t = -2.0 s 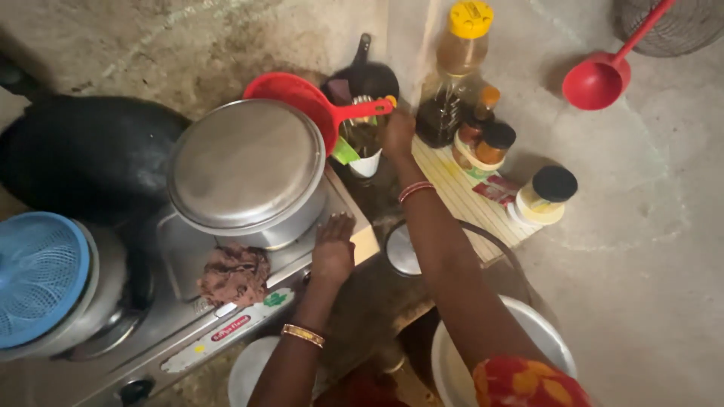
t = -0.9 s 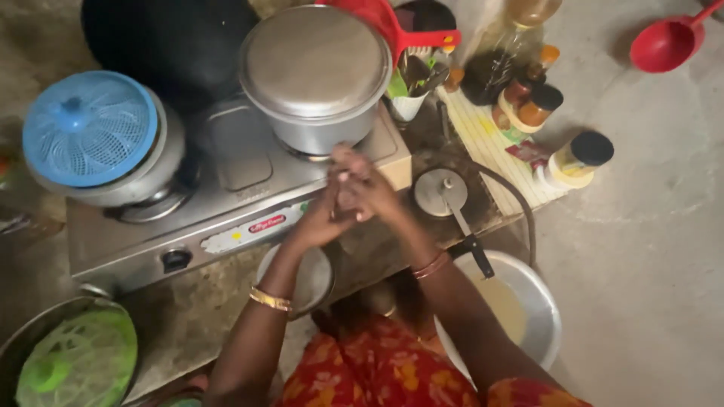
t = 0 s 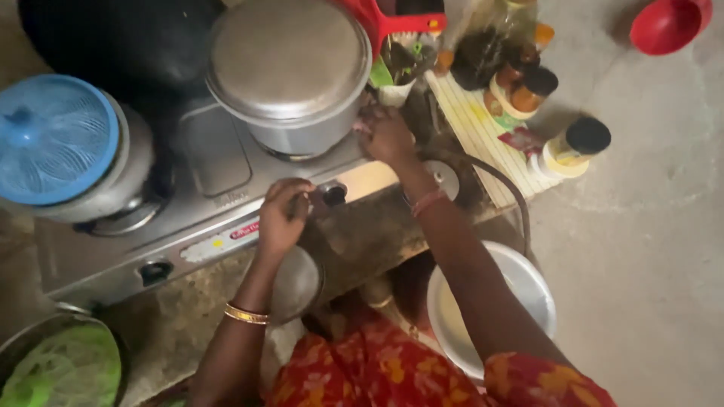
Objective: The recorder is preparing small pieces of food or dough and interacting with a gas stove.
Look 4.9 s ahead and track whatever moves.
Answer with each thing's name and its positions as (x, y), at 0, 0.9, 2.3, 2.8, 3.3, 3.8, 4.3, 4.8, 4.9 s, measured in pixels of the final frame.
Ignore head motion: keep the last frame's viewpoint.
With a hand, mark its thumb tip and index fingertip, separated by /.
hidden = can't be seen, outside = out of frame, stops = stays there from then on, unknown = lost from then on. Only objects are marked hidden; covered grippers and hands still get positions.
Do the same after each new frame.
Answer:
pinkish-brown cloth: (369, 120) (356, 231) (301, 264) (284, 279) (257, 325) (218, 307) (183, 337) (203, 389) (173, 323)
small aluminium cooker pot with black handle: (290, 284) (292, 283) (205, 164) (197, 175) (160, 233) stops
left hand: (303, 199)/(310, 189) (312, 323)/(296, 308) (248, 204)/(229, 198) (243, 207)/(228, 201) (245, 343)/(242, 328) (214, 388)/(211, 363) (195, 401)/(187, 379) outside/(179, 402) outside/(159, 387)
right hand: (358, 135)/(359, 122) (345, 219)/(338, 215) (305, 279)/(287, 264) (295, 293)/(286, 279) (262, 327)/(245, 319) (225, 315)/(207, 306) (178, 358)/(164, 356) (217, 399)/outside (177, 345)/(155, 336)

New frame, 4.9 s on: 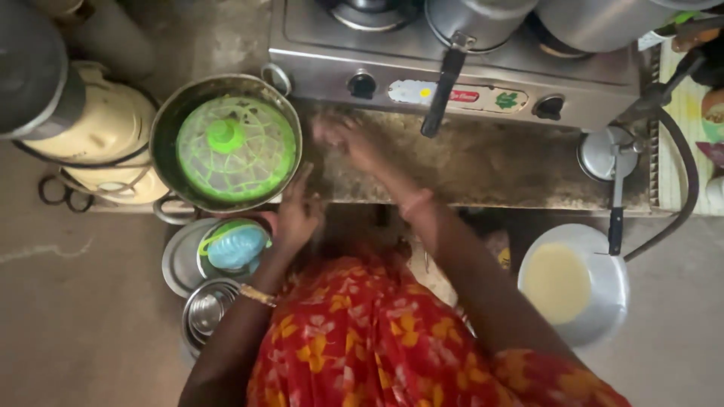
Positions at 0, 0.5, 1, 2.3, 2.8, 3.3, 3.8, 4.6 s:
pinkish-brown cloth: (330, 129) (363, 146) (480, 157) (503, 176) (325, 120) (485, 154) (444, 143) (355, 190)
left hand: (315, 198)/(313, 171) (346, 164)/(341, 137) (360, 178)/(364, 154) (343, 171)/(342, 145) (350, 185)/(335, 145) (350, 185)/(343, 149) (348, 180)/(343, 148) (347, 188)/(346, 158)
right hand: (331, 148)/(321, 129) (359, 160)/(352, 149) (465, 166)/(467, 149) (511, 186)/(511, 182) (335, 139)/(326, 118) (474, 162)/(483, 161) (403, 172)/(403, 157) (340, 213)/(336, 193)

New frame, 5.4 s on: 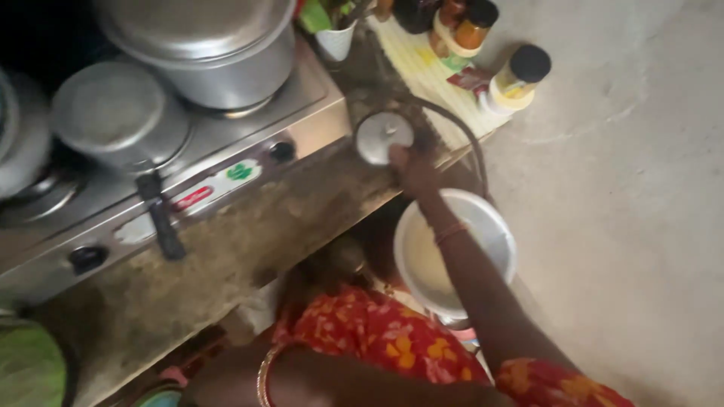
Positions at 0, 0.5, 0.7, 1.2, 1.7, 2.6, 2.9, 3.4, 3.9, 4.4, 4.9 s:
pinkish-brown cloth: (280, 231) (339, 171) (408, 117) (403, 138) (391, 134) (359, 153) (374, 149) (387, 160) (318, 164) (294, 208) (320, 200)
pressure cooker lid with black handle: (385, 138) (263, 221) stops
red plastic strainer with handle: hidden outside outside outside outside outside outside outside outside outside (492, 235)
metal gas lighter: (372, 63) (372, 63) (372, 63) (375, 72) (377, 76) (374, 42) (378, 55) hidden hidden hidden hidden
right hand: (392, 159)/(401, 141) (346, 178)/(336, 167) (377, 136)/(368, 133) (389, 168)/(384, 151) (388, 156)/(391, 133) (355, 151)/(353, 139) (373, 192)/(365, 176) (386, 171)/(390, 150) (340, 2)/outside outside (512, 277)/(518, 278)

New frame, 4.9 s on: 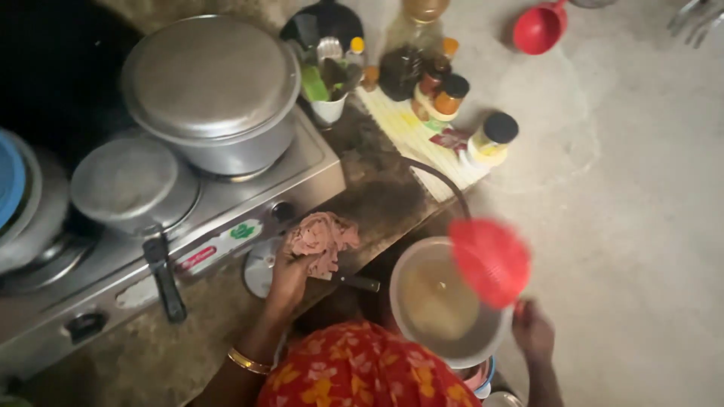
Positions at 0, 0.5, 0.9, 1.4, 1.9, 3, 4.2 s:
pinkish-brown cloth: (324, 240) (376, 228) (383, 193) (391, 179) (417, 206) (398, 152) (430, 189)
red plastic strainer with handle: (491, 260) (446, 295) stops
left hand: (320, 252)/(314, 225) (377, 247)/(380, 222) (349, 238)/(349, 222) (341, 234)/(341, 219) (352, 259)/(347, 231) (316, 186)/(310, 150) (360, 155)/(364, 155)
right hand: (517, 300)/(522, 300) (431, 281)/(436, 264) (378, 211)/(384, 194) (381, 193)/(377, 184) (410, 202)/(416, 180) (398, 166)/(400, 155) (431, 183)/(432, 175)

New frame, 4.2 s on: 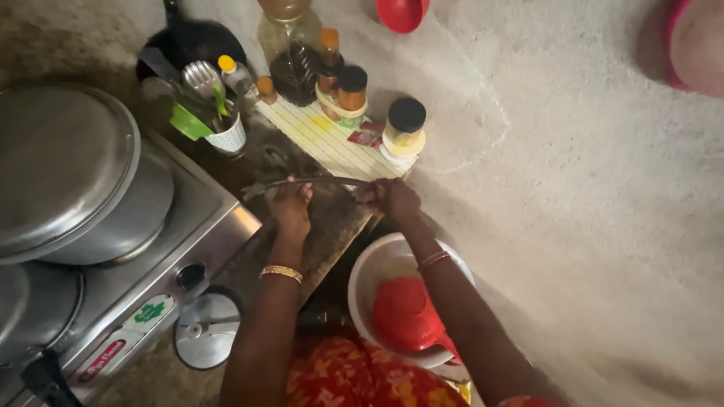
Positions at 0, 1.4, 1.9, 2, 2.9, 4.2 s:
pinkish-brown cloth: (371, 196) (390, 168) (332, 189) (303, 179) (242, 225) (255, 161)
left hand: (291, 178)/(296, 176) (333, 198)/(333, 191) (311, 209)/(301, 193) (298, 215)/(286, 197) (213, 230)/(210, 219) (277, 168)/(237, 142)
right hand: (370, 190)/(370, 180) (384, 179)/(380, 161) (323, 190)/(318, 172) (293, 197)/(285, 177) (250, 246)/(237, 235) (273, 181)/(249, 166)

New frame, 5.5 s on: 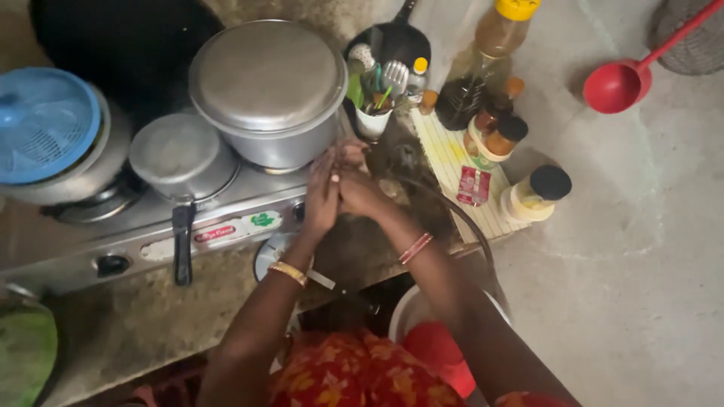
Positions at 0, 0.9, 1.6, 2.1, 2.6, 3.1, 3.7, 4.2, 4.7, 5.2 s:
pinkish-brown cloth: (351, 155) (340, 164) (337, 197) (273, 232) (278, 207) (334, 182) (292, 182) (280, 184) (348, 177) (354, 163)
left hand: (335, 176)/(332, 153) (248, 236)/(249, 196) (243, 233)/(240, 197) (248, 224)/(239, 194) (240, 226)/(243, 193) (240, 224)/(242, 192) (240, 223)/(244, 192) (236, 223)/(241, 193) (232, 229)/(234, 194) (244, 229)/(235, 195)
right hand: (331, 203)/(321, 178) (333, 190)/(344, 166) (337, 214)/(338, 197) (276, 221)/(281, 208) (271, 221)/(271, 208) (318, 198)/(319, 190) (298, 189)/(295, 175) (282, 203)/(285, 185) (330, 191)/(328, 170) (349, 190)/(351, 169)

